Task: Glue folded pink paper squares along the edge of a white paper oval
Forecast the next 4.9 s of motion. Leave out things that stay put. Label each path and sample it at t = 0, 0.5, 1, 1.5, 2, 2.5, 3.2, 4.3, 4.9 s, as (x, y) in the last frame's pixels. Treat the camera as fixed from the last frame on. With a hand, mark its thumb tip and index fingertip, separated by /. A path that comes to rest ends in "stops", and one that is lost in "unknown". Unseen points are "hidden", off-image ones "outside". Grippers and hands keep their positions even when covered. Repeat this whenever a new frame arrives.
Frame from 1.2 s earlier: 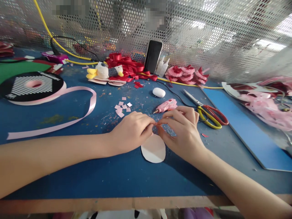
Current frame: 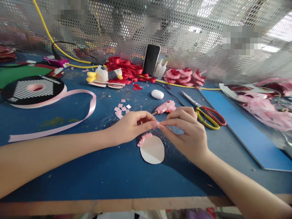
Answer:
small folded pink square: (158, 123) (156, 124) (159, 125) (155, 124) (149, 115) stops
pink hot glue gun: (166, 107) (166, 107) (166, 107) (166, 107) (166, 107) (166, 107) (170, 105) (164, 113) (168, 114)
left hand: (159, 124)/(156, 126) (160, 127)/(155, 133) (159, 127)/(156, 127) (154, 122)/(153, 126) (149, 115)/(147, 117) (151, 118)/(141, 115) (151, 118)/(138, 112) (152, 117)/(140, 111) (152, 117)/(141, 111)
right hand: (160, 124)/(161, 126) (160, 128)/(158, 124) (162, 126)/(162, 127) (160, 125)/(159, 125) (157, 160)/(158, 136) (170, 114)/(171, 111) (171, 115)/(178, 113) (172, 118)/(177, 120) (176, 114)/(172, 109)

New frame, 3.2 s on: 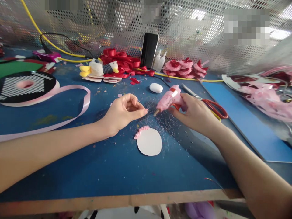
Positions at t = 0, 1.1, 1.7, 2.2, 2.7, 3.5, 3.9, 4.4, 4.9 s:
small folded pink square: (146, 110) (147, 108) (147, 108) (150, 116) (152, 118) (149, 127) stops
pink hot glue gun: (169, 99) (162, 106) (166, 108) (168, 99) stops
left hand: (148, 112)/(134, 106) (149, 111)/(136, 105) (149, 111)/(137, 105) (152, 117)/(144, 113) (152, 120)/(146, 115) (145, 138)/(148, 122) stops
right hand: (170, 109)/(178, 107) (171, 112)/(176, 114) (175, 108)/(171, 102) (170, 105)/(174, 92) (156, 117)/(154, 119) (154, 124)/(153, 128) (152, 125)/(152, 128) (153, 125)/(151, 128) (155, 129)/(154, 131)

